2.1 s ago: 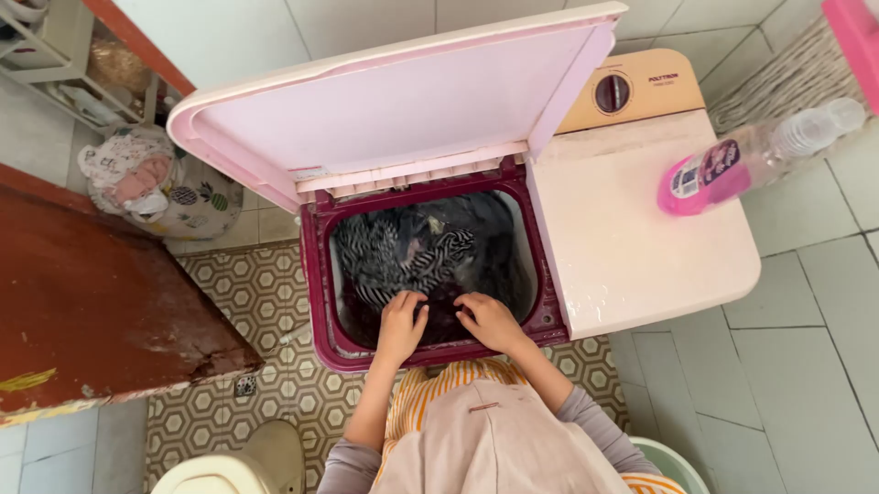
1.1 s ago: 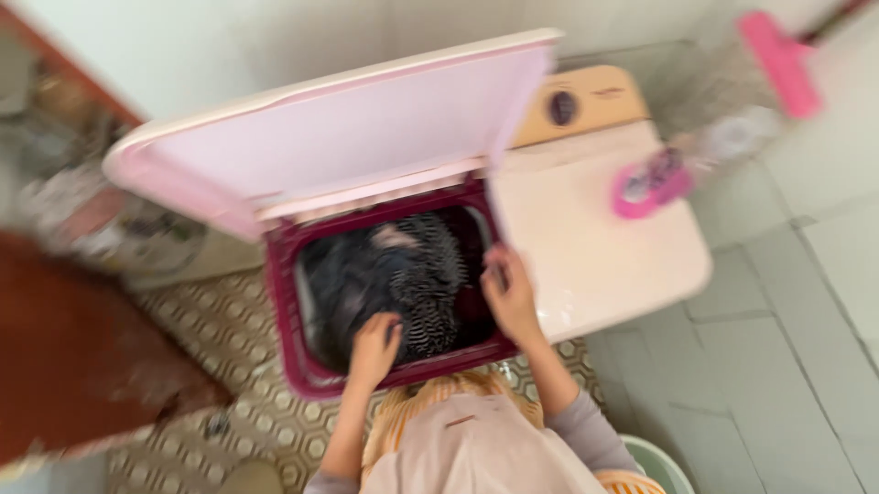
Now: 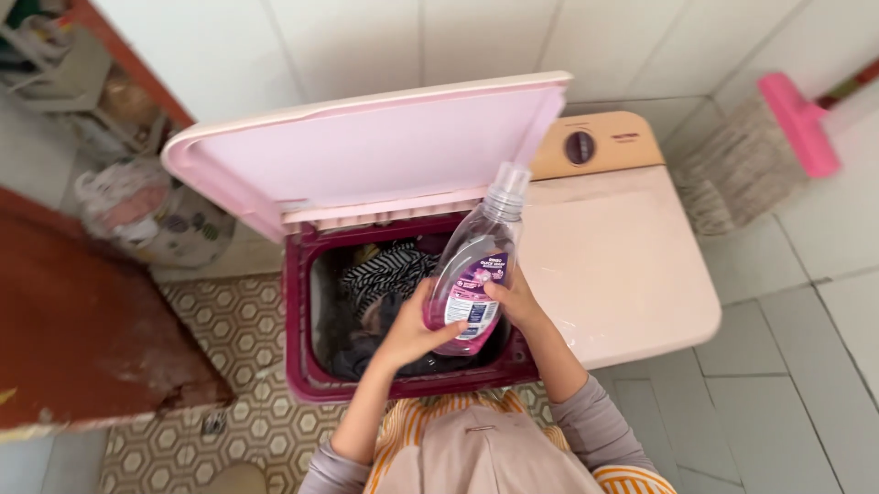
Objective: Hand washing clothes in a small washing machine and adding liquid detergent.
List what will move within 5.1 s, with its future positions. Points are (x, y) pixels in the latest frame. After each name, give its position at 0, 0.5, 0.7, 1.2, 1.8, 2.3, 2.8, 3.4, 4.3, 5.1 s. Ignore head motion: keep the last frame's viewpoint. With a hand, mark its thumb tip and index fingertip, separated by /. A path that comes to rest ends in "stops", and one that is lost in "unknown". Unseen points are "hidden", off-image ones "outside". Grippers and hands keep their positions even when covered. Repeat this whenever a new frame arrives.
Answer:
clear bottle of pink Rinso detergent: (477, 274) (453, 285) (466, 288) (542, 229) (572, 221) (572, 221) (572, 221) (572, 221) (572, 221) (488, 291)
clear plastic bottle cap: (510, 185) (472, 209) (486, 215) (573, 183) (608, 186) (608, 186) (608, 186) (608, 186) (636, 170) (519, 254)
black and white striped garment: (387, 270) (387, 270) (387, 270) (387, 270) (387, 270) (387, 270) (387, 270) (378, 287) (364, 292) (364, 292)
dark gray garment: (364, 346) (364, 346) (364, 346) (364, 346) (364, 346) (377, 315) (398, 351) (375, 342) hidden hidden
left hand: (466, 325)/(453, 286) (478, 354)/(447, 309) (460, 349)/(448, 314) (391, 342)/(381, 322) (385, 335)/(378, 317) (351, 347)/(344, 336) (333, 362)/(327, 349) (323, 365)/(317, 353) (599, 267)/(571, 193) (506, 299)/(504, 251)
right hand: (484, 285)/(479, 253) (455, 303)/(462, 276) (475, 302)/(459, 267) (531, 249)/(559, 213) (536, 277)/(583, 258) (424, 371)/(384, 330) (416, 333)/(414, 330) (390, 314)/(401, 291) (602, 162)/(640, 146) (536, 272)/(519, 262)

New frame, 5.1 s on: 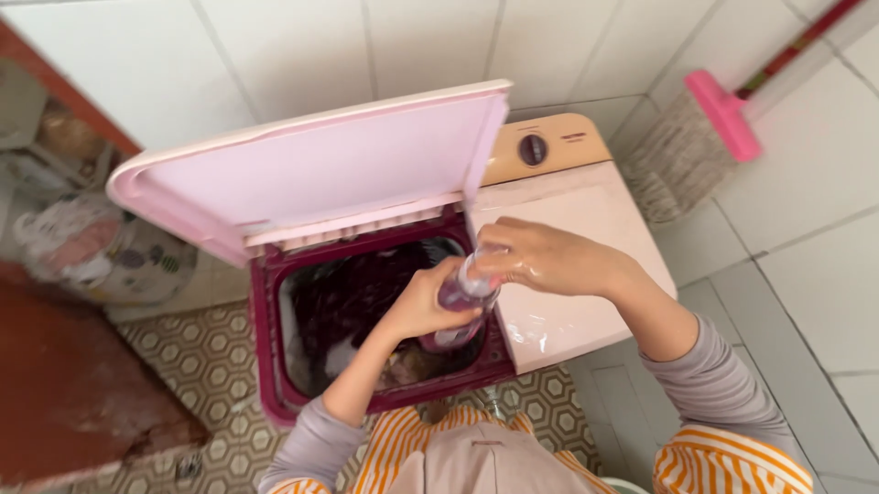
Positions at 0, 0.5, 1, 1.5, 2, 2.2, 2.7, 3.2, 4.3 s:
clear bottle of pink Rinso detergent: (457, 302) (363, 340) (263, 302) (254, 313) (310, 350) (339, 356) (350, 359) (293, 349) (299, 384)
clear plastic bottle cap: (483, 265) (403, 281) (372, 315) (363, 321) (377, 299) (383, 301) (391, 317) (383, 315) (373, 328)
left hand: (475, 309)/(470, 262) (381, 340)/(357, 310) (297, 327)/(296, 297) (282, 328)/(293, 299) (313, 359)/(281, 326) (348, 363)/(319, 334) (359, 376)/(334, 349) (298, 359)/(289, 330) (299, 384)/(297, 356)
right hand: (499, 282)/(482, 273) (411, 304)/(416, 283) (370, 335)/(364, 294) (355, 343)/(348, 308) (365, 321)/(355, 298) (370, 326)/(361, 317) (382, 336)/(382, 305) (375, 330)/(372, 302) (360, 343)/(357, 322)

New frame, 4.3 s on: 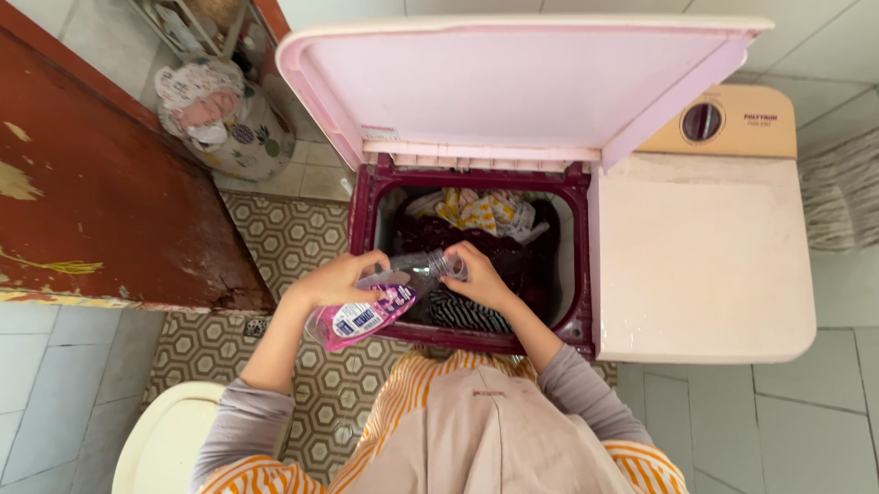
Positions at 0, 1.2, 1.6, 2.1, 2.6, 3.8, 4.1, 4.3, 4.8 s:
clear bottle of pink Rinso detergent: (378, 298) (385, 297) (387, 296) (389, 295) (387, 296) (400, 284) (480, 240) (600, 195) (710, 211)
clear plastic bottle cap: (456, 268) (458, 272) (458, 274) (458, 273) (458, 274) (481, 242) (552, 232) (585, 254) (580, 278)
left hand: (380, 298)/(384, 271) (388, 296)/(392, 267) (388, 296)/(392, 267) (389, 296)/(393, 267) (388, 297)/(393, 269) (390, 289)/(391, 262) (452, 255)/(455, 227) (566, 204)/(565, 171) (688, 219)/(688, 183)
right hand: (442, 279)/(446, 257) (445, 283)/(449, 264) (446, 287)/(450, 266) (446, 286)/(450, 267) (446, 286)/(450, 265) (462, 260)/(465, 236) (524, 236)/(538, 222) (558, 251)/(573, 241) (556, 276)/(571, 262)

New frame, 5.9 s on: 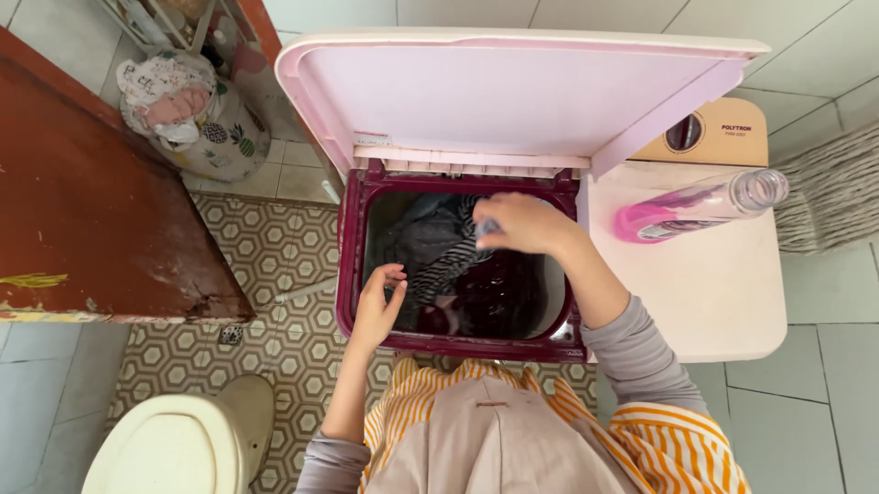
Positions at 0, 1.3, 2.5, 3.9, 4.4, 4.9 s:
clear plastic bottle cap: (488, 229) hidden (438, 255) hidden hidden hidden
left hand: (404, 283)/(399, 267) (398, 311)/(393, 295) (400, 308)/(396, 296) (408, 307)/(406, 298) stops
right hand: (477, 248)/(478, 225) (447, 242)/(448, 227) (429, 272)/(427, 256) (469, 299)/(469, 251) (468, 269)/(472, 267) (443, 282)/(436, 250)

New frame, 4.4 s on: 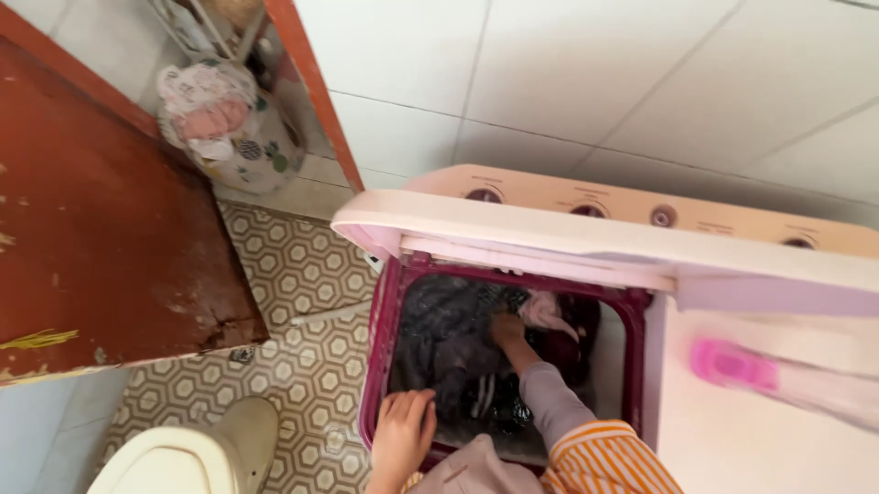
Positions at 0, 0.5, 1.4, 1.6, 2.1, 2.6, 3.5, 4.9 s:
clear plastic bottle cap: hidden hidden (515, 341) (549, 343) (519, 390) (520, 409) (517, 422) (520, 433)
left hand: (432, 404)/(430, 391) (428, 402)/(427, 391) (437, 408)/(438, 394) (442, 414)/(445, 397) (459, 417)/(459, 400) (464, 415)/(464, 396) (475, 424)/(475, 409) (485, 366)/(478, 324)
right hand: (489, 321)/(493, 318) (464, 346)/(461, 308) (507, 358)/(513, 325) (542, 358)/(543, 324) (506, 405)/(515, 378) (516, 423)/(516, 388) (523, 437)/(512, 408) (517, 449)/(516, 418)

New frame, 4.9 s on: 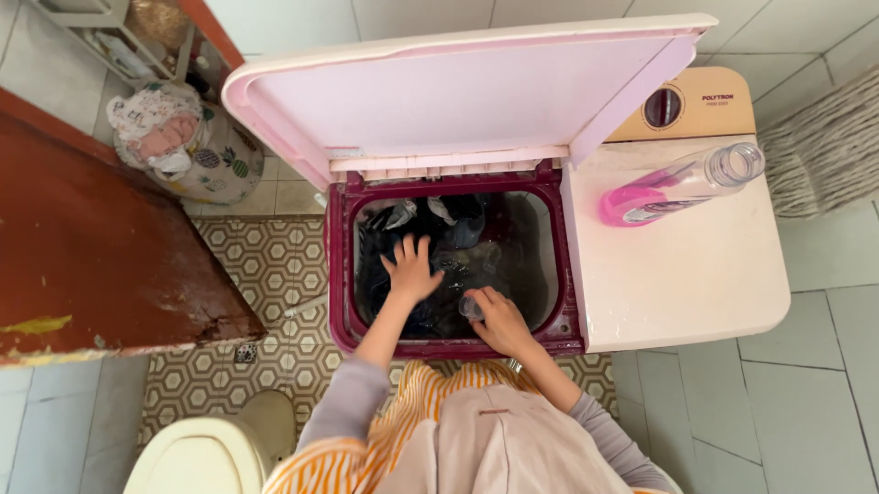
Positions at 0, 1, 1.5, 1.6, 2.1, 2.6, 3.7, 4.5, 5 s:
clear plastic bottle cap: (472, 307) (489, 292) (500, 268) (503, 273) (510, 263) (512, 263) (505, 243) (478, 299) (472, 301)
white cloth with yellow print: (419, 213) (419, 213) (473, 174) (470, 179) (480, 173) (491, 204) (454, 230) (429, 230) (429, 230)
left hand: (442, 273)/(426, 236) (477, 315)/(482, 267) (450, 269)/(468, 222) (441, 261)/(465, 222) (463, 234)/(468, 200) (447, 284)/(440, 280) (419, 262)/(419, 228) (421, 301)/(420, 289) (420, 302)/(420, 291)
right hand: (474, 323)/(465, 295) (486, 305)/(490, 277) (497, 283)/(498, 256) (499, 285)/(501, 259) (503, 275)/(506, 249) (503, 277)/(509, 249) (486, 255)/(506, 226) (470, 308)/(478, 284) (464, 313)/(472, 286)

